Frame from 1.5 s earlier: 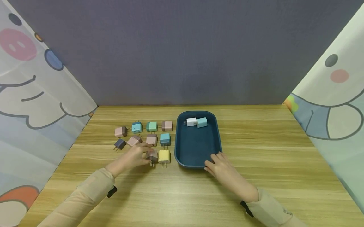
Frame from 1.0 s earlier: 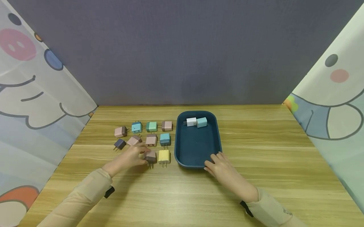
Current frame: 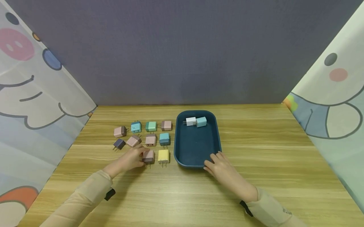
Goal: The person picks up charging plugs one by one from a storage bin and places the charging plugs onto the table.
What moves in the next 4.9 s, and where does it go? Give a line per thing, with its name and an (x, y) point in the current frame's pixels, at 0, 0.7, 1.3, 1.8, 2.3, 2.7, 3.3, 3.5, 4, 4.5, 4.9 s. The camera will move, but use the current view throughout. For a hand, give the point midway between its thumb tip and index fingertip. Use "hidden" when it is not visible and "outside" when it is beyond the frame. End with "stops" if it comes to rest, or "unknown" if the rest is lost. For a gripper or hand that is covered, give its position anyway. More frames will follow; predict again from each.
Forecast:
left hand: (143, 159) (144, 154) (160, 144) (168, 137) (178, 131) (187, 127) (199, 121) (203, 119) (209, 117) (206, 119) (205, 121)

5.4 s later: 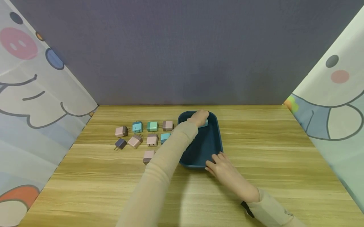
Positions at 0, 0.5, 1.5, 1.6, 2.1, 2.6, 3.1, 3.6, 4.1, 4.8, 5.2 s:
light blue charging plug: (204, 124) (204, 123) (205, 123) (205, 123) (204, 122) (201, 122) (199, 123) (196, 124) (193, 126) (181, 130) (175, 133)
left hand: (206, 122) (206, 121) (207, 120) (207, 121) (205, 118) (202, 120) (204, 120) (200, 121) (195, 124) (182, 129) (175, 133)

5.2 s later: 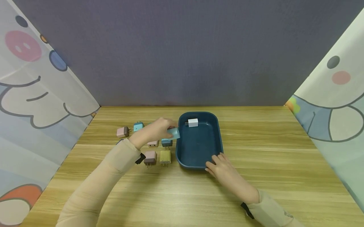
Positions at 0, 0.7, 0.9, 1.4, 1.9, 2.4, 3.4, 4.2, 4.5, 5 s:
light blue charging plug: (174, 133) (164, 138) (161, 140) (153, 142) (144, 146) (139, 150) (134, 154) (133, 154) stops
left hand: (175, 134) (164, 139) (160, 140) (150, 143) (142, 146) (136, 150) (131, 154) (127, 153) stops

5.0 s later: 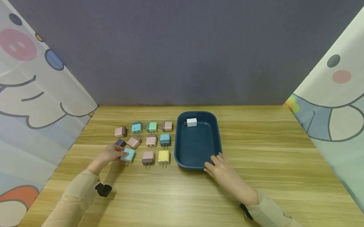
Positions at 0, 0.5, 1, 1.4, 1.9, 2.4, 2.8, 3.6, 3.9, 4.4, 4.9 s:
left hand: (122, 154) (121, 154) (126, 146) (140, 136) (160, 129) (176, 123) (189, 119) (201, 119) (200, 121) (198, 123) (196, 124)

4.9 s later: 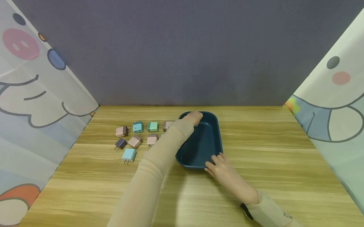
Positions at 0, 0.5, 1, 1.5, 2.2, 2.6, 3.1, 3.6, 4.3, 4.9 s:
white charging plug: (194, 125) (195, 126) (195, 125) (195, 126) (196, 129) (195, 130) (192, 132) (189, 132) (181, 133) (170, 136)
left hand: (197, 124) (198, 122) (198, 121) (197, 123) (200, 128) (200, 129) (197, 131) (192, 131) (182, 132) (171, 135)

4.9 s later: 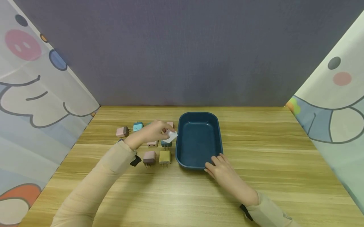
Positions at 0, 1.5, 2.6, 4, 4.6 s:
white charging plug: (169, 136) (143, 141) (125, 146) (116, 154) (115, 157)
left hand: (171, 136) (141, 140) (122, 145) (113, 154) (112, 157)

